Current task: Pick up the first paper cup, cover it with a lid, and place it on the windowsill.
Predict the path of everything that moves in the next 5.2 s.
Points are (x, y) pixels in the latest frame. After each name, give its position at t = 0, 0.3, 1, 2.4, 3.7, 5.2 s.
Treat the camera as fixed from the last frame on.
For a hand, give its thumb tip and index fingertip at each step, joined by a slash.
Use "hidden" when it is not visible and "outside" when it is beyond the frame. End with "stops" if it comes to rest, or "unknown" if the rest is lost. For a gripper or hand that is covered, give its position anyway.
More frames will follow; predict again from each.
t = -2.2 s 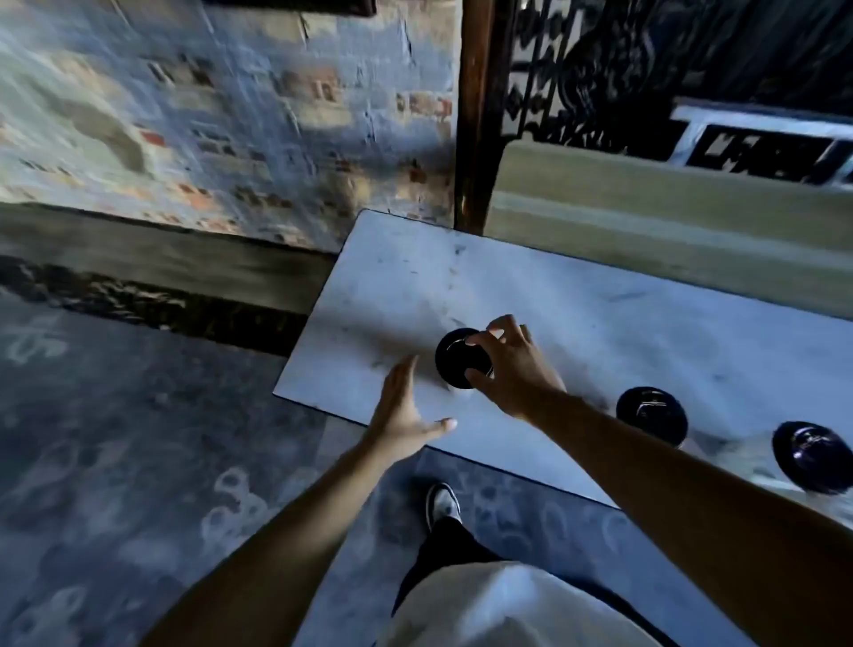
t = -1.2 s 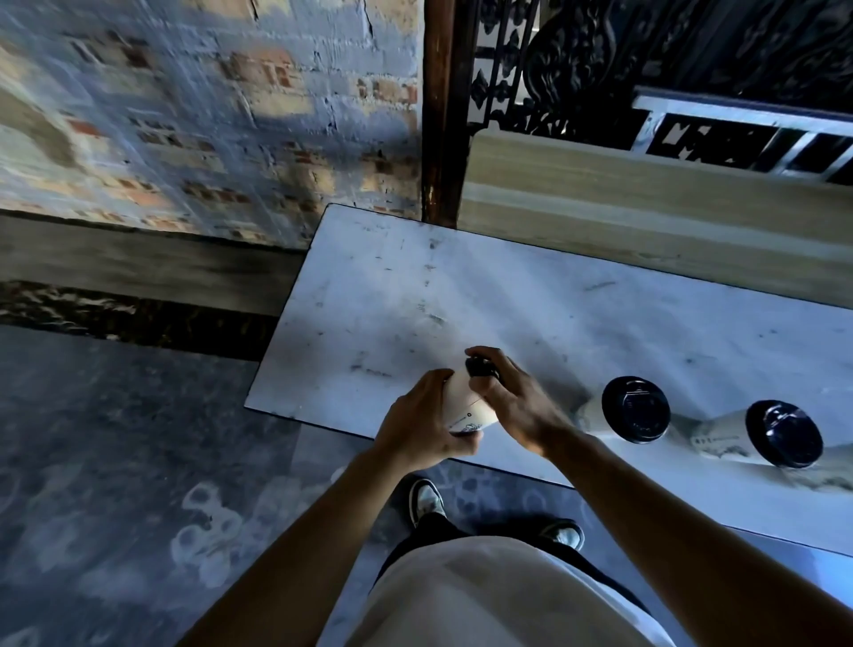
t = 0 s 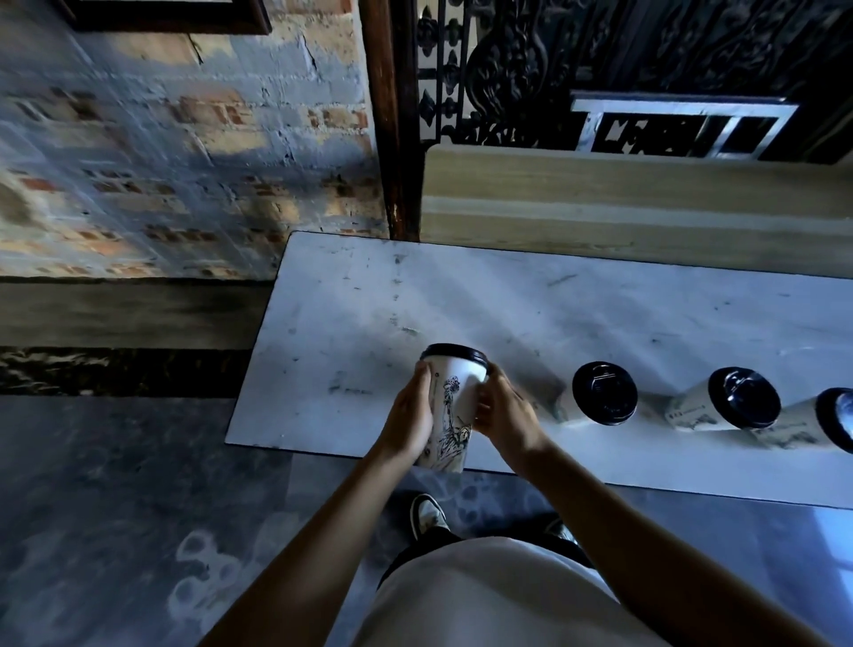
white paper cup with black lid: (449, 406) (455, 404) (462, 371) (477, 346) (464, 340) (450, 166)
left hand: (424, 362)/(453, 383) (428, 357)/(437, 393) (438, 375)/(437, 356) (448, 359)/(439, 342) (439, 360)/(424, 341) (433, 216)/(433, 192)
right hand: (486, 374)/(466, 364) (488, 374)/(467, 362) (492, 363)/(470, 342) (483, 353)/(477, 337) (493, 361)/(483, 332) (463, 211)/(463, 187)

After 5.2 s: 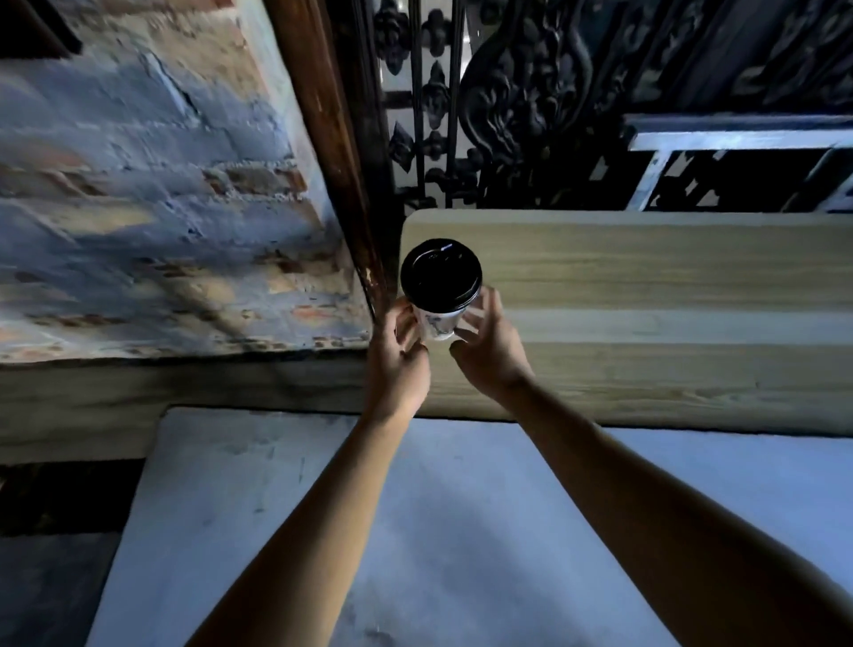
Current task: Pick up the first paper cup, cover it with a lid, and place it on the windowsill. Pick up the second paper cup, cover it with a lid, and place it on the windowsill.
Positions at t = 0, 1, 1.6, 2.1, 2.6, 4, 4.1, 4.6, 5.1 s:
white paper cup with black lid: (458, 374) outside outside outside outside outside outside outside outside
left hand: (415, 360)/(415, 316) outside outside outside outside outside outside unknown
right hand: (467, 350)/(466, 301) outside outside outside outside outside outside outside outside

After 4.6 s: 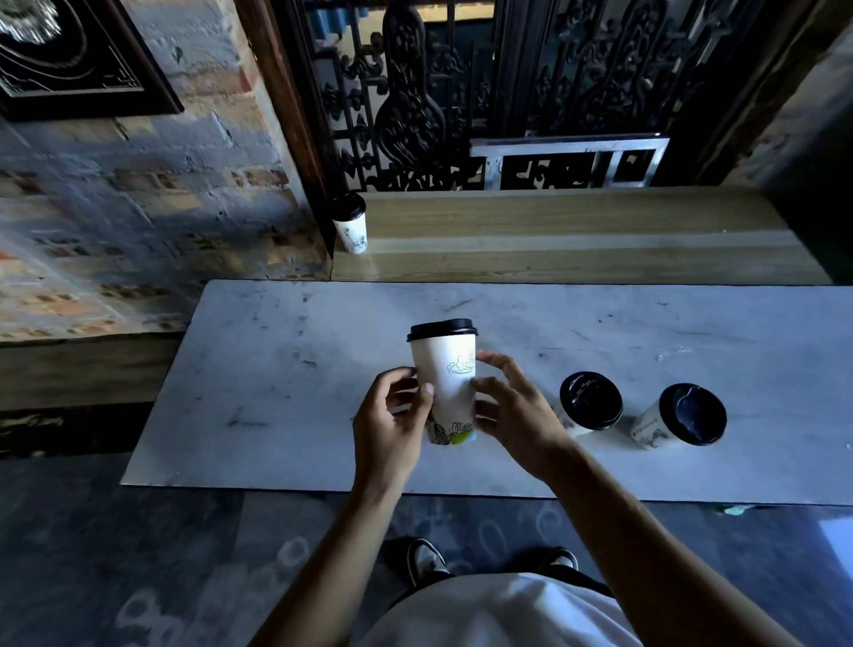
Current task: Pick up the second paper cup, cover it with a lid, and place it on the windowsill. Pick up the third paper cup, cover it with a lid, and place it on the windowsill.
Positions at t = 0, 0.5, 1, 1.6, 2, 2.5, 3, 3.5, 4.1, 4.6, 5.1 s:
white paper cup with black lid: (446, 382) (443, 379) (445, 372) (445, 370) (446, 363) (468, 358) (466, 349) (477, 295) (435, 221) stops
left hand: (427, 387)/(416, 374) (418, 382)/(411, 371) (417, 375)/(409, 363) (411, 376)/(415, 365) (422, 370)/(418, 360) (434, 370)/(432, 356) (438, 365)/(439, 350) (462, 329)/(455, 303) (421, 247)/(421, 231) (423, 247)/(419, 231) (426, 271)/(427, 253)
right hand: (473, 384)/(467, 359) (461, 388)/(449, 373) (457, 385)/(466, 361) (460, 381)/(459, 358) (477, 376)/(471, 352) (469, 379)/(459, 361) (491, 374)/(473, 348) (490, 319)/(493, 289) (448, 250)/(446, 231) (442, 249)/(443, 230) (473, 256)/(480, 234)

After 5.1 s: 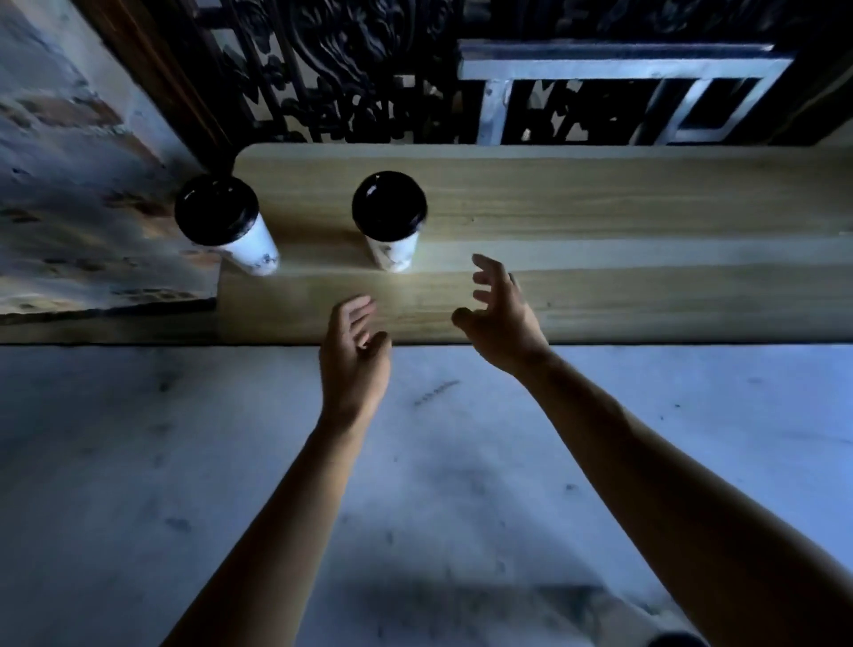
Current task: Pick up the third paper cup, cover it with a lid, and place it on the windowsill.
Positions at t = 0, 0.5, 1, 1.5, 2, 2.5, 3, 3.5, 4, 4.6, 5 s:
white paper cup with black lid: (662, 635) (662, 635) outside outside outside outside outside outside outside outside outside
left hand: (382, 351)/(382, 312) outside outside outside outside outside outside outside outside outside outside
right hand: (466, 323)/(479, 269) outside/(718, 642) outside outside outside outside outside outside outside outside outside

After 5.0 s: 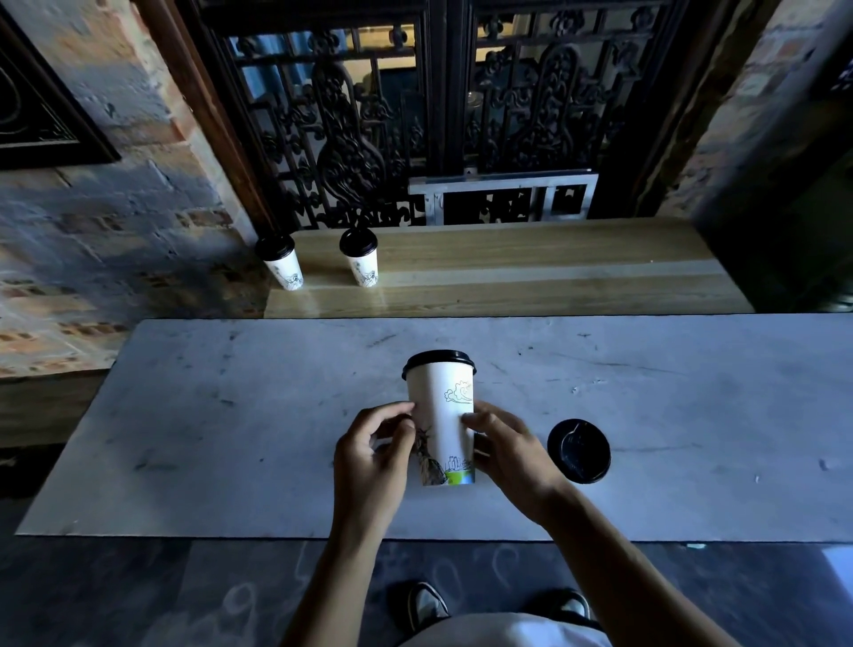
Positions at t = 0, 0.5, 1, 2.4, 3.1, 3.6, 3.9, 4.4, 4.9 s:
white paper cup with black lid: (443, 418) (443, 414) (447, 415) (472, 417) (445, 415) (434, 419) (430, 413) (442, 404) (449, 396)
left hand: (405, 423)/(412, 406) (426, 423)/(412, 409) (415, 423)/(421, 413) (441, 433)/(446, 419) (431, 422)/(430, 424) (413, 427)/(409, 427) (428, 435)/(414, 430) (425, 425)/(422, 412) (432, 417)/(428, 410)
right hand: (466, 422)/(444, 412) (459, 419)/(455, 396) (481, 403)/(461, 389) (504, 430)/(489, 396) (478, 422)/(472, 399) (463, 424)/(459, 402) (456, 421)/(458, 393) (475, 421)/(472, 390) (481, 412)/(473, 390)

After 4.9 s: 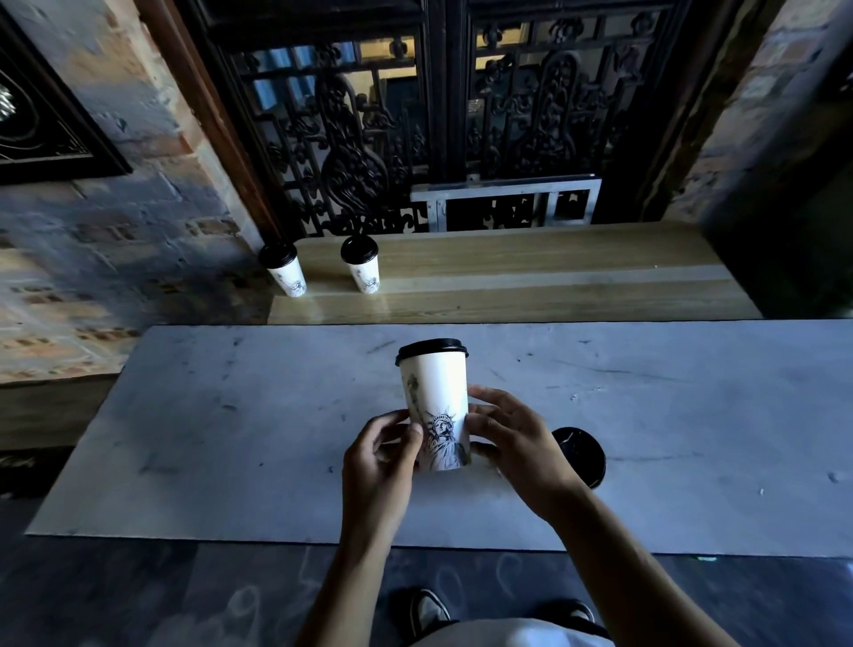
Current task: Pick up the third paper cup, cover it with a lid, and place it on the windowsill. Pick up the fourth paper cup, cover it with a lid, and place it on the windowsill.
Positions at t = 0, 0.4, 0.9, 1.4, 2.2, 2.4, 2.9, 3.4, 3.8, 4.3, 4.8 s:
white paper cup with black lid: (436, 404) (456, 383) (472, 323) (428, 255) stops
white paper cup with black lid: (577, 458) (577, 458) (577, 458) (577, 458) (577, 458) (577, 458) (577, 458) (586, 461) (565, 483) (559, 486) (554, 479)
left hand: (419, 425)/(415, 418) (433, 406)/(435, 395) (464, 347)/(460, 334) (415, 295)/(415, 269) (432, 292)/(416, 272) (434, 301)/(412, 283) (489, 456)/(497, 421) (593, 497)/(569, 455) (576, 524)/(536, 451) (576, 509)/(535, 467) (528, 427)/(540, 441)
right hand: (469, 420)/(462, 397) (485, 400)/(476, 376) (494, 339)/(482, 317) (443, 282)/(445, 262) (436, 293)/(454, 271) (461, 300)/(473, 281) (561, 377)/(554, 372) (610, 458)/(599, 451) (566, 442)/(545, 450) (567, 429)/(538, 435) (582, 455)/(552, 449)

